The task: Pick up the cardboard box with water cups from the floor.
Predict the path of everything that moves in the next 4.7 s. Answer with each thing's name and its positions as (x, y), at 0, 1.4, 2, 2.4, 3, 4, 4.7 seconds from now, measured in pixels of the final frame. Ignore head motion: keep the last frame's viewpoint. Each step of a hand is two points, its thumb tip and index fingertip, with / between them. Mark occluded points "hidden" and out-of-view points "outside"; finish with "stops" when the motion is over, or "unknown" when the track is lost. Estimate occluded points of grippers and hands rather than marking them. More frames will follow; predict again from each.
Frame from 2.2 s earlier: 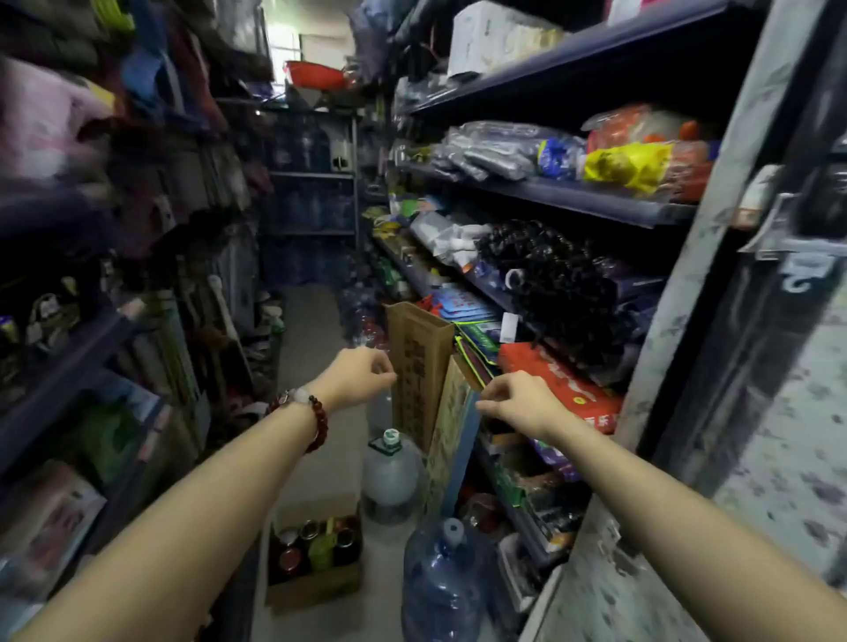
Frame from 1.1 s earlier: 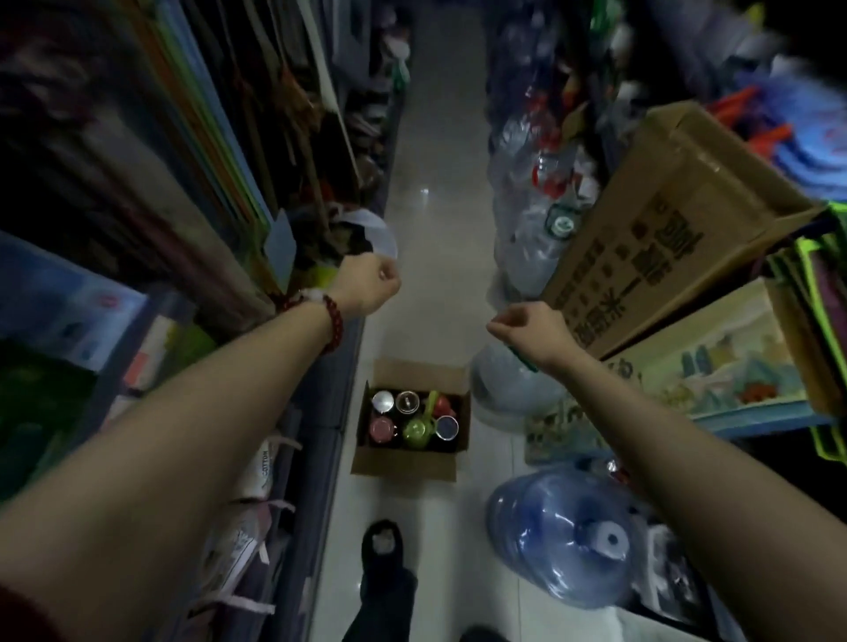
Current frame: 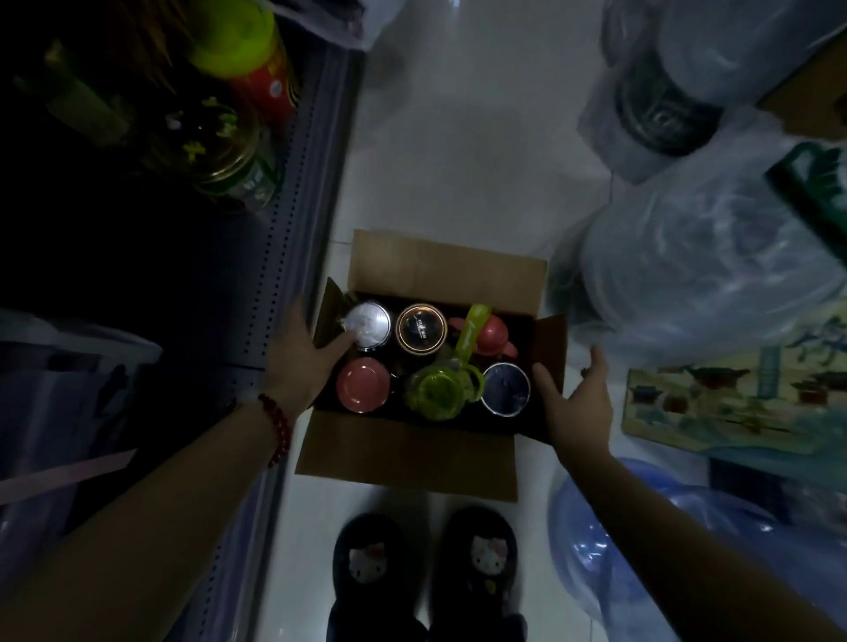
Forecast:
open cardboard box: (426, 367) (471, 437) hidden hidden hidden hidden hidden
red thermos with black label: (363, 385) (365, 458) hidden hidden hidden hidden hidden
green and grey sports bottle: (439, 390) (509, 497) hidden hidden hidden hidden hidden
gold thermos: (421, 330) (467, 384) hidden hidden hidden hidden hidden
pink children's bottle with handles: (488, 335) (597, 369) hidden hidden hidden hidden hidden
black thermos with silver rim: (504, 389) (630, 466) hidden hidden hidden hidden hidden
left hand: (363, 333)/(313, 297) (256, 323)/(279, 326) unknown
right hand: (536, 364)/(595, 344) (749, 391)/(720, 400) unknown

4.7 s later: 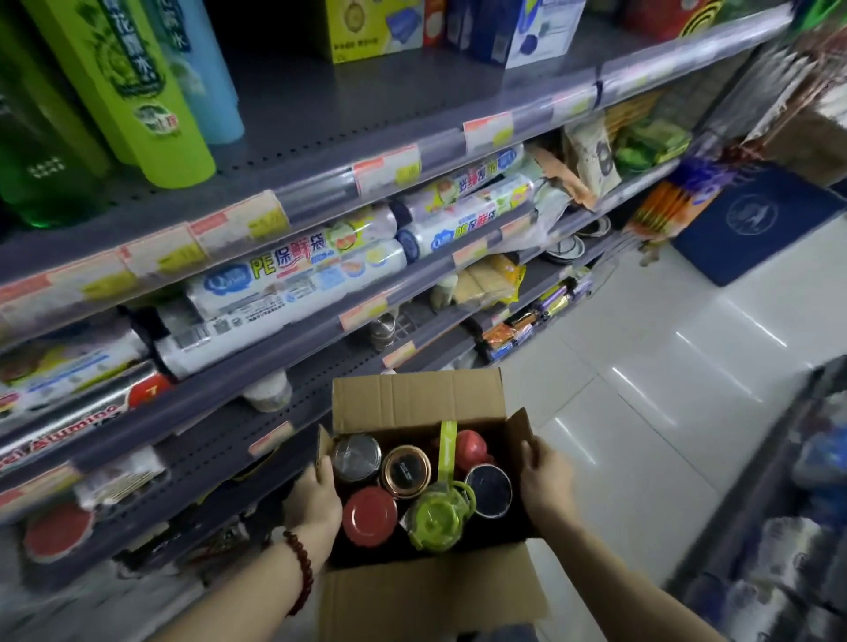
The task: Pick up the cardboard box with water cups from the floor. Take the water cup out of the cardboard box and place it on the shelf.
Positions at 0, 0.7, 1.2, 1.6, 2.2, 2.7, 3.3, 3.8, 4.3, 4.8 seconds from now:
open cardboard box: (423, 500) (427, 496) outside outside outside outside outside outside stops
red thermos with black label: (369, 516) (407, 549) outside outside outside outside outside outside outside outside
green and grey sports bottle: (437, 519) (451, 493) outside outside outside outside outside outside outside outside
clear glass bottle with silver lid: (356, 458) (360, 522) outside outside outside outside stops
gold thermos: (405, 471) (400, 489) outside outside outside outside outside stops
pink children's bottle with handles: (468, 449) (422, 427) outside outside outside outside stops
black thermos with silver rim: (487, 491) (460, 438) (329, 641) outside outside outside outside stops
left hand: (319, 456)/(311, 459) (328, 567)/(326, 562) outside outside outside outside outside outside outside outside
right hand: (523, 443)/(516, 445) (454, 390)/(450, 391) (288, 590)/(284, 574) outside outside outside outside outside outside outside

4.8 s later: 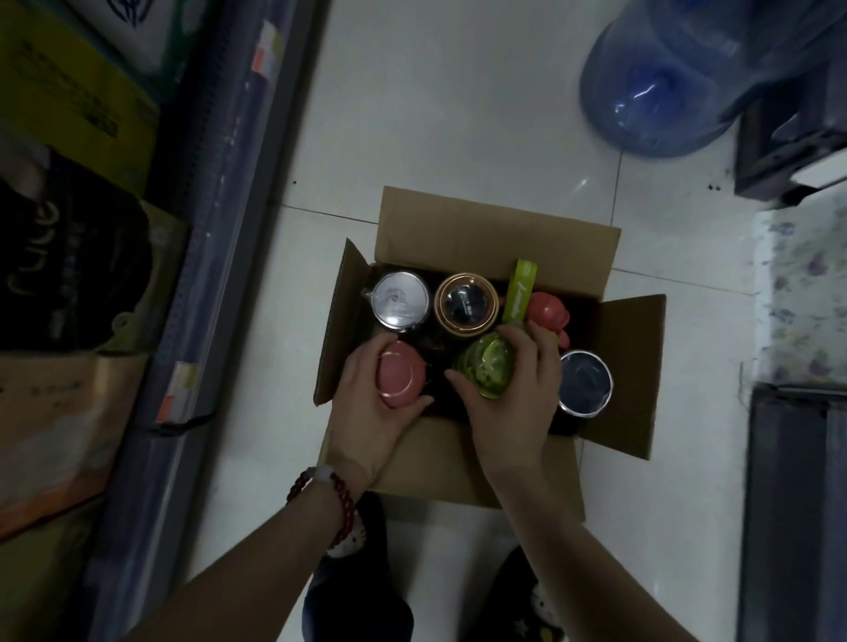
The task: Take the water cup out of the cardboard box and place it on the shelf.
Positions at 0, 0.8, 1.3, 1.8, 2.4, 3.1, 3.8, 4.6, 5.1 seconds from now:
red thermos with black label: (398, 375) (414, 313) hidden hidden hidden hidden hidden hidden hidden
green and grey sports bottle: (487, 364) (524, 353) hidden hidden hidden hidden hidden hidden hidden
left hand: (435, 401)/(400, 337) (480, 354)/(396, 262) unknown
right hand: (449, 370)/(500, 329) (505, 362)/(555, 280) unknown

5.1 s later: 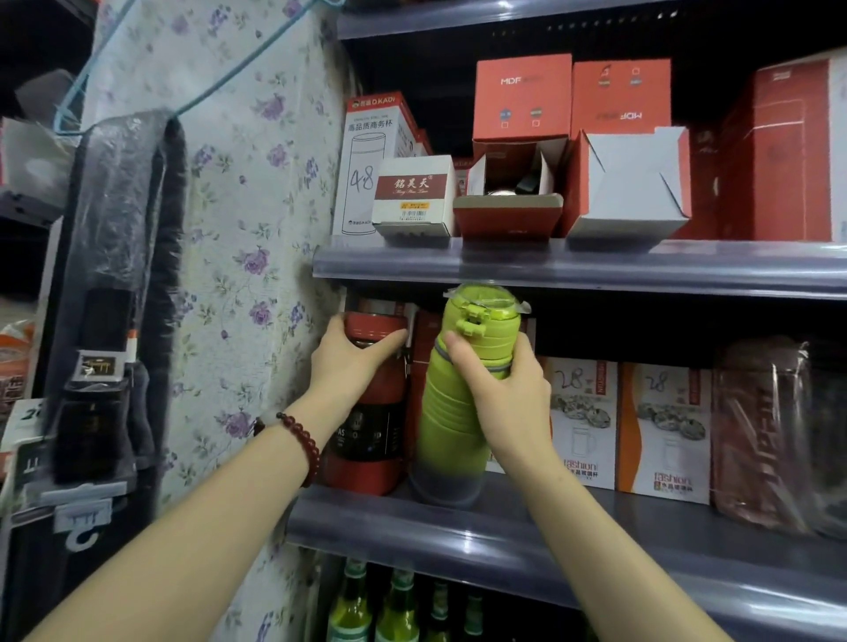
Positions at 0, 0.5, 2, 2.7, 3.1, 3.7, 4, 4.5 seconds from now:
red thermos with black label: (368, 404) (367, 406) (368, 404) (388, 404) (385, 395) stops
green and grey sports bottle: (461, 394) (456, 399) (476, 393) (486, 398) (497, 372) stops
left hand: (406, 331)/(368, 319) (403, 350)/(366, 322) (377, 428)/(335, 396) (387, 444)/(349, 415) (356, 466)/(326, 441) unknown
right hand: (448, 340)/(468, 336) (430, 331)/(465, 334) (440, 408)/(480, 396) (453, 415)/(496, 395) (449, 440)/(487, 385) outside unknown

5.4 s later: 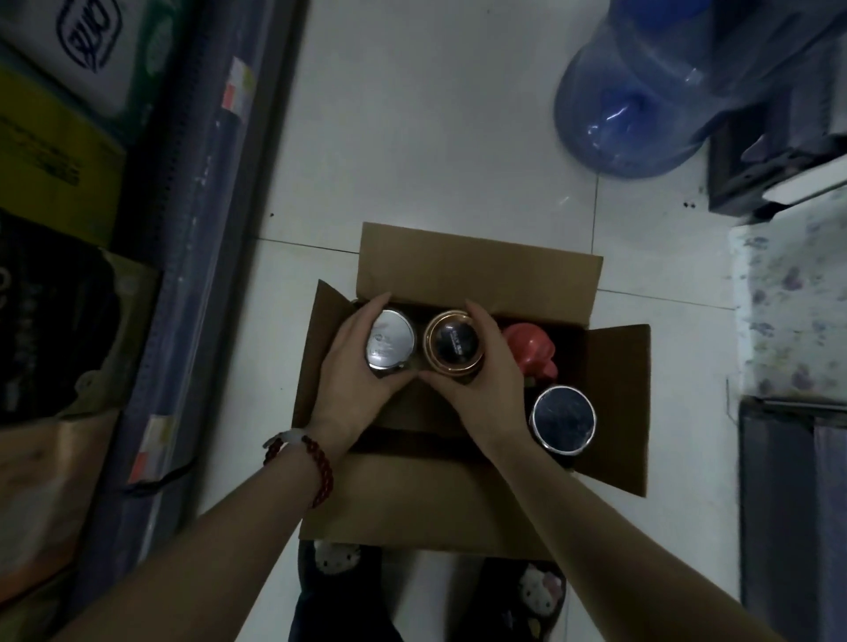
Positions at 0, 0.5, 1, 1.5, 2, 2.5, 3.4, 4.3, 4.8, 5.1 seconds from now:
gold thermos: (454, 343) (487, 330) hidden hidden hidden hidden hidden hidden hidden hidden
right hand: (419, 369)/(467, 304) (447, 355)/(500, 305) unknown

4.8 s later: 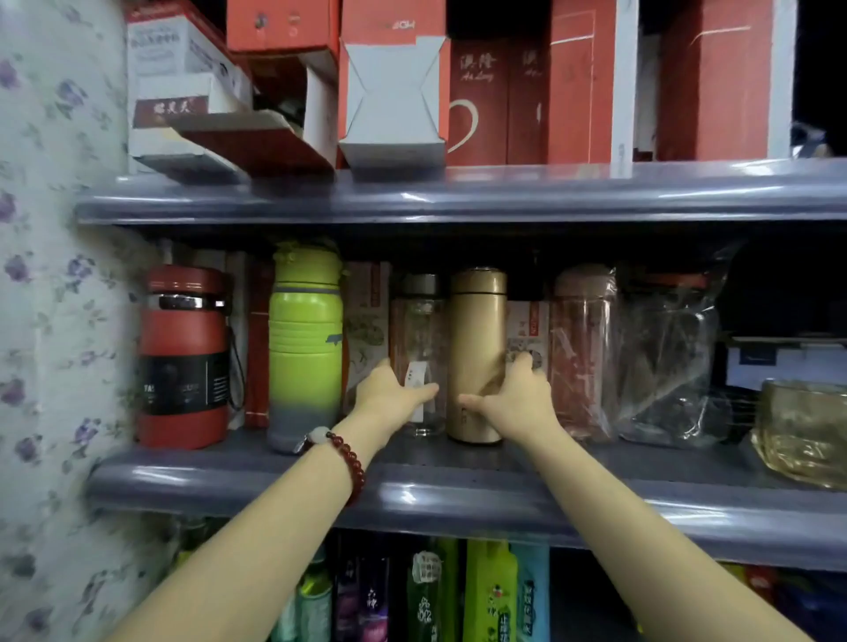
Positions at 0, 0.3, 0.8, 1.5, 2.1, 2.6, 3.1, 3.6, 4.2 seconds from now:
gold thermos: (476, 355) (490, 328) stops
left hand: (436, 384)/(399, 361) (377, 409)/(362, 383) outside unknown
right hand: (458, 395)/(511, 362) (391, 408)/(408, 376) outside unknown

